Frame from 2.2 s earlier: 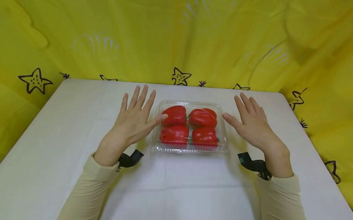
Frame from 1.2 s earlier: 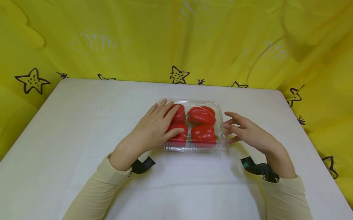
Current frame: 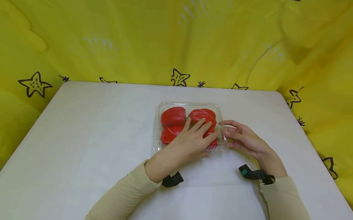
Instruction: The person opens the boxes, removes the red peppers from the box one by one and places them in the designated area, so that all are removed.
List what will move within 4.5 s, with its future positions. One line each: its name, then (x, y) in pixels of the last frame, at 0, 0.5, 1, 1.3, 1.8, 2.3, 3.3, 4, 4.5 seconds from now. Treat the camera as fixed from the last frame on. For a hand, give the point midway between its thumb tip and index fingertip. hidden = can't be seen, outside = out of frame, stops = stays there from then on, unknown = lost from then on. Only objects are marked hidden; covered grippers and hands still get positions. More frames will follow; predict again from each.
left hand: (217, 144) (217, 145) (218, 145) (217, 145) (219, 143) (231, 146) (227, 145) (228, 144) (228, 141)
right hand: (225, 129) (226, 130) (227, 132) (228, 134) stops

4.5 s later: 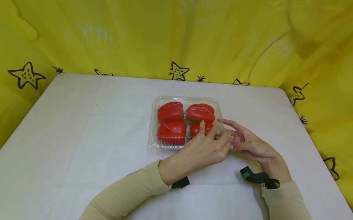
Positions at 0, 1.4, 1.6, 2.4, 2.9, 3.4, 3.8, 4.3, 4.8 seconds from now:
clear plastic clamshell box: (186, 123) (186, 124) (186, 124) (188, 125) (191, 121) (194, 118) (195, 117) stops
red bell pepper: (200, 113) (200, 113) (200, 113) (200, 113) (204, 113) (208, 112) (209, 111) stops
red bell pepper: (201, 131) (201, 131) (201, 131) (201, 131) (206, 135) (208, 133) stops
left hand: (227, 139) (224, 135) (223, 137) (182, 138) (172, 129) (171, 121) (173, 118) (173, 116) (169, 113)
right hand: (227, 134) (227, 118) (223, 116) (224, 116) (228, 113) (231, 112) stops

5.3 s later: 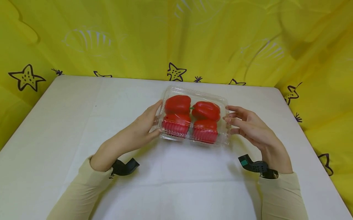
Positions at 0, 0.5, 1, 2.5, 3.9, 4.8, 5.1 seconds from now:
clear plastic clamshell box: (192, 117) (190, 121) (190, 120) (188, 128) stops
red bell pepper: (206, 111) (203, 114) (202, 113) (203, 124) stops
red bell pepper: (205, 131) (204, 134) (204, 133) (203, 144) stops
left hand: (164, 115) (160, 120) (162, 128) (158, 139) (160, 136) (168, 135) (168, 136)
right hand: (229, 113) (229, 108) (236, 103) (226, 102) (225, 103) (206, 123) (203, 123)

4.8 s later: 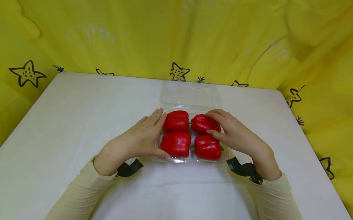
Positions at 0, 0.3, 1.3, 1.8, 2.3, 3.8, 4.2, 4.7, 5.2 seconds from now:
red bell pepper: (206, 124) (205, 124) (206, 123) (208, 122) (214, 117) (241, 110) (242, 113) (241, 116) (240, 116)
right hand: (209, 124) (207, 124) (204, 123) (208, 121) (215, 115) (242, 109) (244, 112) (243, 116) (241, 115)

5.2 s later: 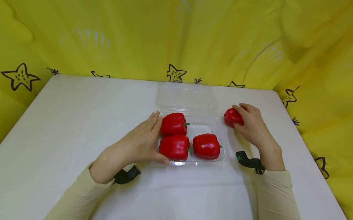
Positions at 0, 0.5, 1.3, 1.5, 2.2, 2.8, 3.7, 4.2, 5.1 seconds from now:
right hand: (237, 116) (238, 117) (239, 118) (240, 118) (237, 117) (233, 115) (206, 142) (202, 149) (205, 143)

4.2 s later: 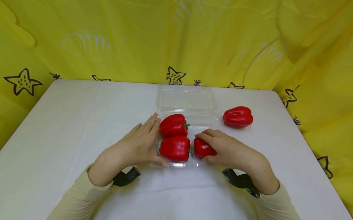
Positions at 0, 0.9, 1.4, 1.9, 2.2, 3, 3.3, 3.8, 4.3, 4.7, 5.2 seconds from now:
red bell pepper: (207, 147) (210, 141) (217, 136) (232, 126) (243, 121) (264, 110) (267, 110) (266, 114) (263, 118) stops
right hand: (203, 150) (205, 143) (213, 137) (228, 127) (240, 121) (262, 111) (267, 110) (265, 113) (261, 118) stops

